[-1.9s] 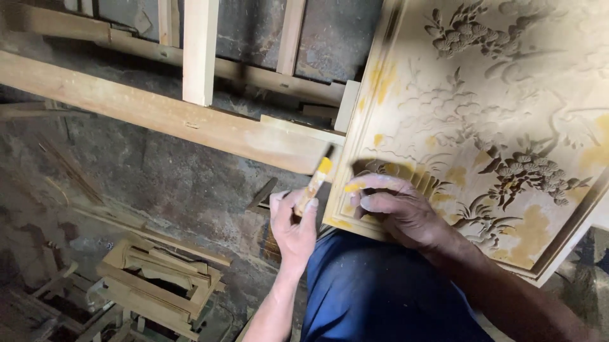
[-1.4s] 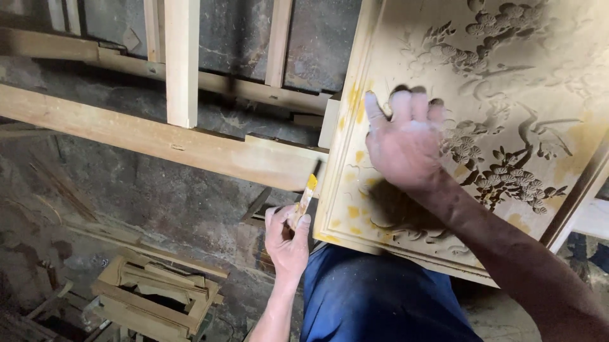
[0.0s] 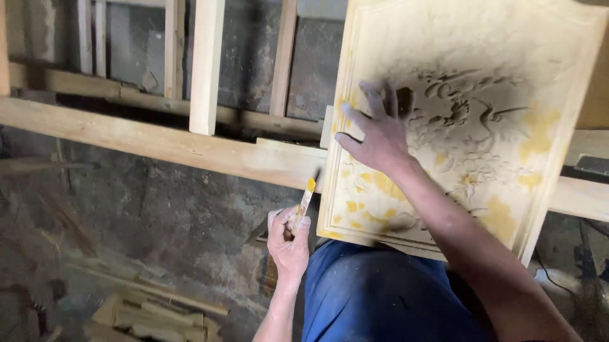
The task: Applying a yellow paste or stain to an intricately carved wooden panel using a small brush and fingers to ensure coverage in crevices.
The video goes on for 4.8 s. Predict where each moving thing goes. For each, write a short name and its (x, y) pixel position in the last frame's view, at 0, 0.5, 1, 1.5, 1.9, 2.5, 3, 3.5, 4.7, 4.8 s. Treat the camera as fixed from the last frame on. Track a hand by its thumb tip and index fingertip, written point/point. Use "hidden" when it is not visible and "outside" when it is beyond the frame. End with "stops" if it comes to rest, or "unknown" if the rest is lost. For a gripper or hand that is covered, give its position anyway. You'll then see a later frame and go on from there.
small flat wooden applicator with yellow tip: (304, 202) (297, 216) (381, 220) outside outside outside outside outside (553, 268) (533, 258)
left hand: (306, 217)/(297, 210) (298, 234)/(288, 227) (369, 234)/(372, 224) outside outside outside outside outside (540, 281)/(543, 270) (522, 273)/(525, 262)
right hand: (338, 135)/(344, 109) (339, 151)/(349, 126) (566, 266)/(588, 254) outside outside outside outside outside outside outside

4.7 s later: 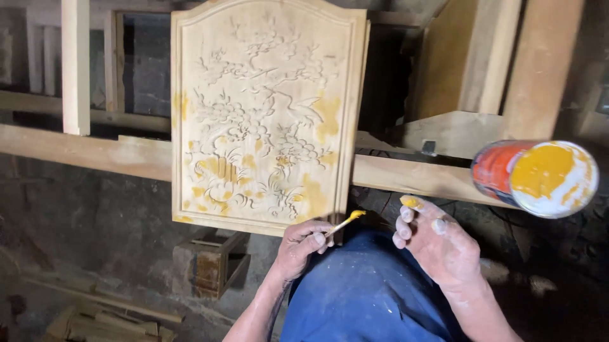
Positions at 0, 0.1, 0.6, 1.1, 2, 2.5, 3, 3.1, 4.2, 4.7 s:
small flat wooden applicator with yellow tip: (340, 226) (328, 219) (321, 196) (317, 193) (301, 169) (241, 162) (242, 164) (243, 163) stops
left hand: (325, 237)/(335, 229) (315, 232)/(324, 224) (309, 210)/(312, 196) (305, 207)/(306, 190) (291, 188)/(291, 175) (238, 181)/(234, 170) stops
right hand: (433, 225)/(403, 203) (410, 218)/(387, 196) (373, 198)/(349, 183) (370, 174)/(355, 170) (358, 160)/(336, 160) (367, 86)/(362, 74) (329, 72)/(331, 52) (325, 74)/(330, 56) (321, 84)/(348, 48) (321, 90)/(345, 39)

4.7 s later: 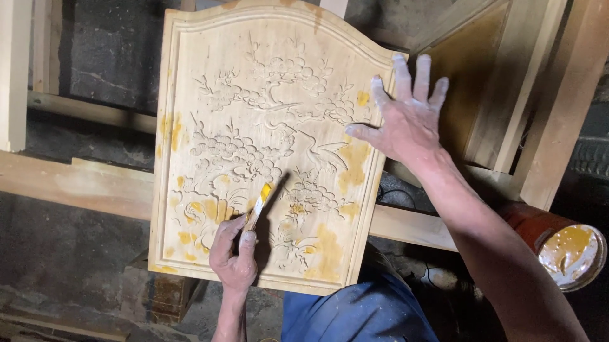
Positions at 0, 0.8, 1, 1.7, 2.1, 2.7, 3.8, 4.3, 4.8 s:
right hand: (347, 135)/(376, 82) (337, 142)/(355, 91) (344, 148)/(362, 92) (362, 144)/(383, 86) (370, 149)/(384, 95) (358, 165)/(388, 110) (352, 137)/(366, 99) (317, 145)/(361, 106) (325, 176)/(345, 140)

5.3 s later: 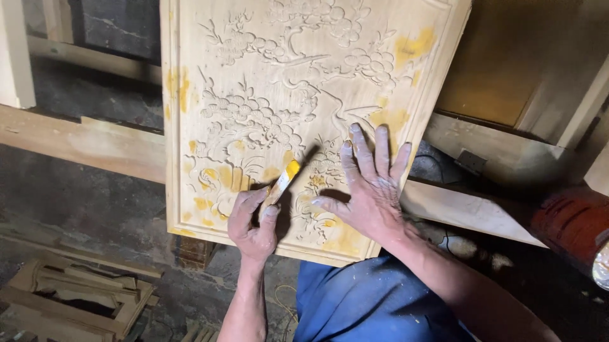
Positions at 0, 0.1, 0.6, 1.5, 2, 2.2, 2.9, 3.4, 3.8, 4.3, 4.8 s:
small flat wooden applicator with yellow tip: (278, 189) (279, 186) (324, 190) (293, 190) (292, 189) (292, 189) (294, 191) (294, 191) (294, 193) (293, 194) (282, 197)
left hand: (273, 207)/(266, 192) (275, 204)/(267, 191) (312, 211)/(307, 200) (291, 209)/(283, 199) (291, 207)/(280, 196) (291, 207)/(281, 196) (290, 210)/(280, 198) (290, 209)/(281, 198) (292, 211)/(283, 201) (290, 212)/(281, 200) (278, 221)/(271, 204)
right hand: (312, 205)/(344, 146) (321, 201)/(341, 152) (360, 192)/(364, 171) (351, 175)/(350, 156) (339, 176)/(345, 158) (338, 175)/(347, 158) (345, 163)/(343, 150) (347, 163)/(348, 146) (350, 163)/(343, 151) (352, 163)/(346, 152) (356, 158)/(346, 150)

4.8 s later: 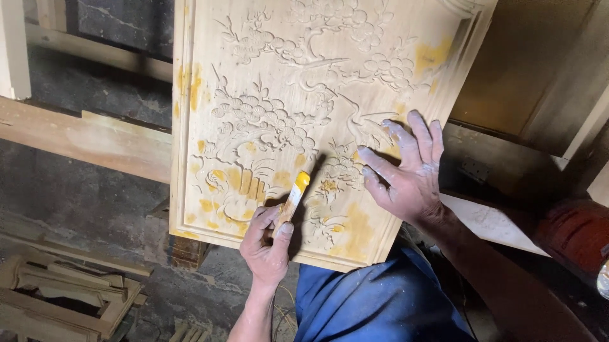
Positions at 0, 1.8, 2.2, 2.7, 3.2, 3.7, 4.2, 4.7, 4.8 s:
small flat wooden applicator with yellow tip: (292, 201) (263, 198) (264, 200) (263, 199) (265, 193) (260, 188) (263, 193) stops
left hand: (288, 226)/(280, 208) (262, 222)/(252, 208) (263, 224)/(253, 209) (260, 224)/(252, 208) stops
right hand: (368, 165)/(359, 156) (345, 153)/(355, 87) (340, 145)/(359, 106) (300, 156)/(309, 88) (288, 196)/(273, 174) (297, 174)/(285, 172) (324, 117)/(306, 100) (320, 122)/(309, 100) (316, 122)/(303, 104)

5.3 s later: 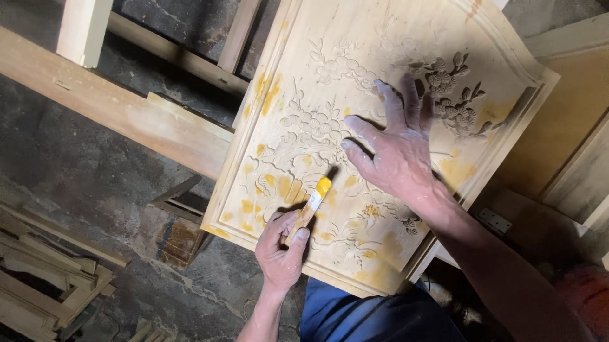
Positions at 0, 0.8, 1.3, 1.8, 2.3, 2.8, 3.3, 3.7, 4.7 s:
small flat wooden applicator with yellow tip: (310, 207) (312, 204) (310, 207) (314, 198) (247, 140) (264, 101) (282, 97) (286, 95) (292, 87)
left hand: (305, 231)/(297, 212) (307, 227)/(300, 210) (307, 226)/(300, 212) (304, 222)/(297, 206) (235, 158)/(233, 140) (246, 117)/(253, 102) (256, 104)/(266, 87) (259, 96)/(270, 80) (264, 77)/(276, 65)

